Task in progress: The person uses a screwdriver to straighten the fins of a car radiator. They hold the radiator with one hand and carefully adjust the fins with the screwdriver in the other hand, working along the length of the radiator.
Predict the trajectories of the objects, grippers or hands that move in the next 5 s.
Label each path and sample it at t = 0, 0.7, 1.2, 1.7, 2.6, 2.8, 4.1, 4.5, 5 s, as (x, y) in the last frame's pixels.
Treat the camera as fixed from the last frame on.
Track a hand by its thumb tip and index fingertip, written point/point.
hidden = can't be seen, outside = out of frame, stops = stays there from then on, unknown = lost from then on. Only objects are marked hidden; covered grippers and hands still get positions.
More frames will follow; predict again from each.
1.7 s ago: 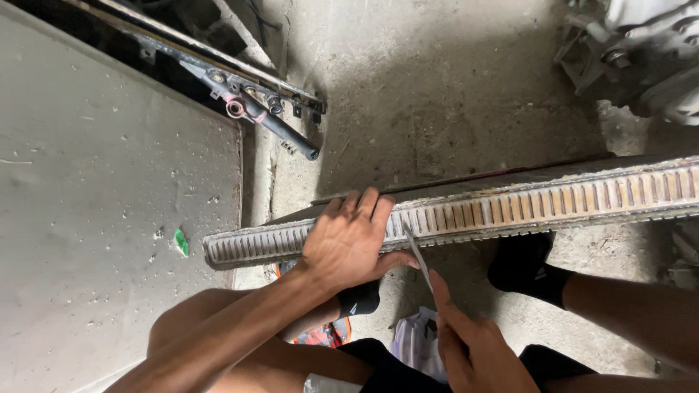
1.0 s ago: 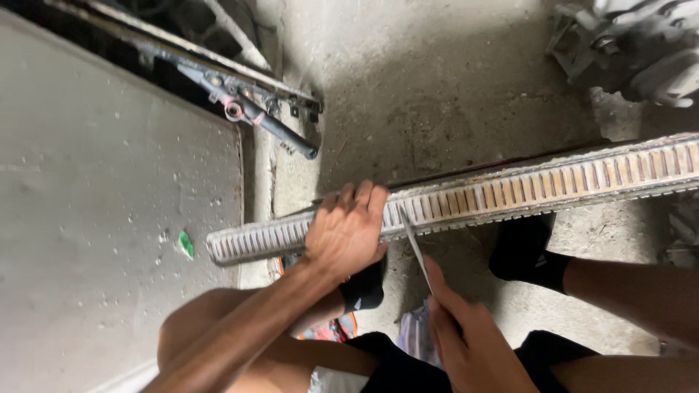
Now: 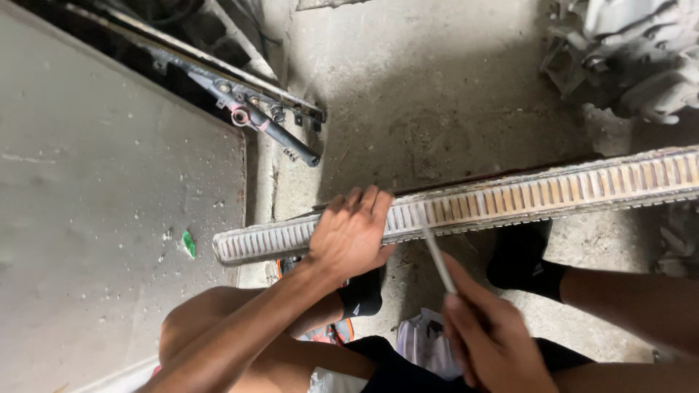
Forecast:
car radiator core: (474, 205) (471, 198) (472, 184) (472, 176) (448, 171) (441, 170) (460, 172) (444, 176) (452, 166)
black and red screwdriver: (451, 291) (448, 329) (542, 319) (616, 116) (453, 118) (423, 105) (300, 115) (420, 129) (406, 100)
left hand: (389, 245)/(378, 199) (390, 237)/(386, 179) (407, 224)/(395, 166) (397, 221)/(394, 148) (399, 170)/(405, 147) (398, 167)/(401, 153) (410, 177)/(399, 158) (435, 142)/(439, 127) (421, 144)/(429, 140)
right hand: (452, 311)/(446, 271) (444, 327)/(446, 311) (583, 301)/(590, 304) outside/(698, 72) (557, 4)/(475, 86) outside/(431, 82) (248, 83)/(291, 107) (400, 35)/(407, 76) (401, 6)/(402, 61)

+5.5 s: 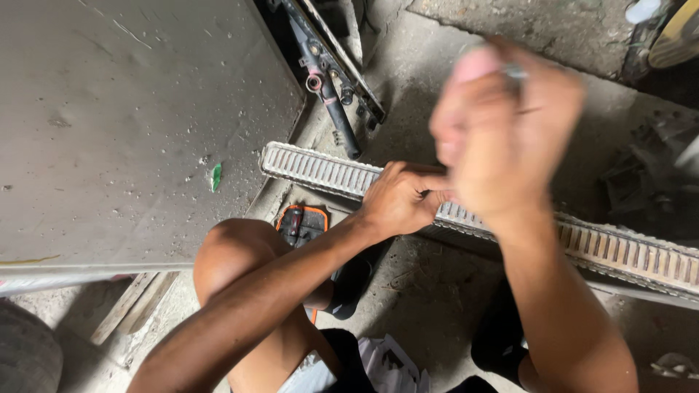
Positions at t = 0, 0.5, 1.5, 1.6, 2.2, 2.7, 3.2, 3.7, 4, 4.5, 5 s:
car radiator core: (481, 224) (466, 234) (471, 225) (465, 225) (480, 216) (474, 217) (475, 219) (478, 220) (478, 217) (480, 218) (482, 221)
black and red screwdriver: (509, 79) (445, 88) (504, 87) (517, 108) (531, 141) (492, 149) (508, 141) (498, 154) (518, 146) (533, 121) (514, 124)
left hand: (444, 197)/(449, 197) (431, 205)/(432, 203) (452, 202)/(466, 201) (444, 198)/(462, 198) (463, 192)/(476, 190) (449, 193)/(471, 194) (449, 193)/(472, 192) (450, 195)/(471, 198) (459, 194)/(475, 191) (458, 194)/(469, 196) (453, 198)/(465, 202)
right hand: (478, 51)/(447, 110) (396, 72)/(413, 119) (468, 96)/(455, 146) (466, 109)/(454, 134) (603, 87)/(537, 137) (547, 66)/(512, 118) (550, 77)/(511, 136) (571, 61)/(528, 119) (595, 59)/(562, 116) (588, 46)/(566, 70) (568, 32)/(549, 66)

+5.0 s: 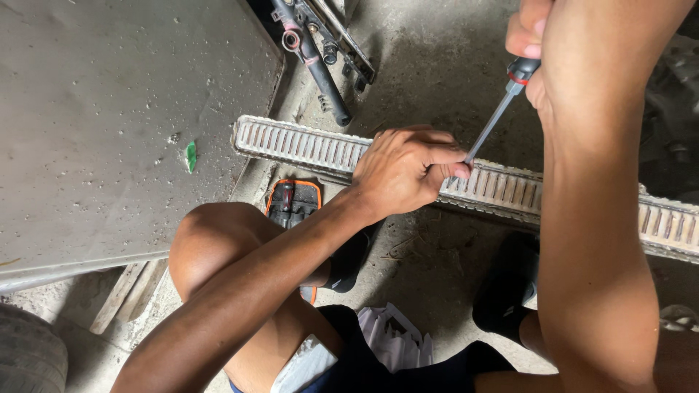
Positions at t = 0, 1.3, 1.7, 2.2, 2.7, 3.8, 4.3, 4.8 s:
black and red screwdriver: (520, 74) (525, 76) (520, 70) (546, 50) (541, 64) (542, 141) (546, 139) (539, 141)
left hand: (452, 163)/(465, 167) (450, 158)/(463, 167) (437, 158)/(460, 169) (468, 146)/(475, 151) (477, 150)/(483, 147) (469, 151)/(484, 157) (476, 151)/(487, 157) (476, 151)/(489, 160)
right hand: outside outside/(570, 8) outside outside outside/(620, 25) (664, 116)/(652, 121) (666, 111)/(652, 125) (632, 112)/(628, 123)

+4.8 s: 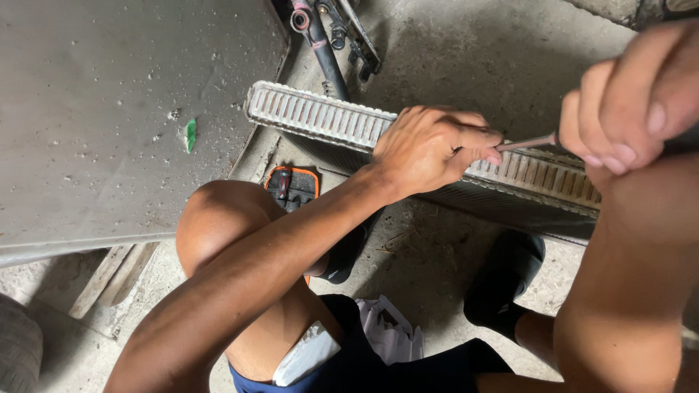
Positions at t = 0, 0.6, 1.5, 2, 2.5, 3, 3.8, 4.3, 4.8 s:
car radiator core: (491, 179) (498, 182) (496, 181) (499, 185) (507, 179) (500, 178) (500, 185) (503, 180) (500, 179)
black and red screwdriver: (555, 139) (556, 131) (563, 125) (554, 131) (591, 130) (586, 121) (552, 130) (570, 139) (548, 132)
left hand: (484, 147)/(495, 157) (462, 154)/(491, 166) (479, 154)/(490, 167) (471, 167)/(483, 177) (481, 154)/(493, 153) (464, 152)/(483, 151) (455, 172)/(477, 180) (484, 167)/(489, 160) (491, 177)/(480, 166)
right hand: (651, 115)/(645, 126) (680, 53)/(657, 90) (697, 39)/(657, 91) outside/(642, 81) outside/(653, 113) outside/(624, 119) outside/(619, 62) outside/(669, 93) outside/(627, 79)

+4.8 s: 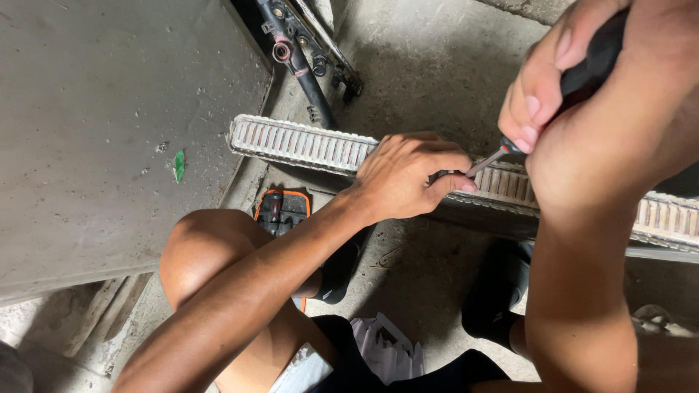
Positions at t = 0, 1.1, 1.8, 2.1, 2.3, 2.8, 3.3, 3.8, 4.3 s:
black and red screwdriver: (512, 144) (530, 142) (546, 148) (543, 140) (535, 146) (529, 140) (537, 144) (534, 140) (532, 142)
left hand: (471, 188)/(461, 178) (450, 171)/(462, 176) (478, 163)/(480, 165) (461, 164)/(470, 176) (459, 165)/(470, 172) (458, 181)/(466, 187) (465, 174)/(478, 181) (466, 161)/(476, 166) (463, 169)/(474, 172)
right hand: (659, 32)/(576, 92) (664, 36)/(601, 88) outside/(606, 115) outside/(632, 98) outside/(614, 105) (661, 34)/(604, 80) (674, 40)/(613, 85) (685, 47)/(606, 96) (689, 38)/(601, 95)

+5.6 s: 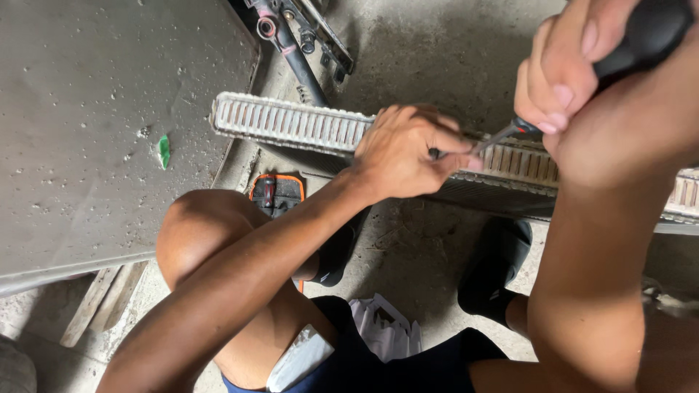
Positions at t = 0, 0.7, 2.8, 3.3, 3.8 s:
car radiator core: (474, 174) (470, 171) (481, 190) (457, 156) (466, 164)
left hand: (472, 164)/(472, 156) (472, 153)/(478, 157) (436, 215)/(448, 141) (447, 152)/(434, 119) (370, 100)/(351, 101)
right hand: outside/(599, 70) outside/(574, 67) unknown

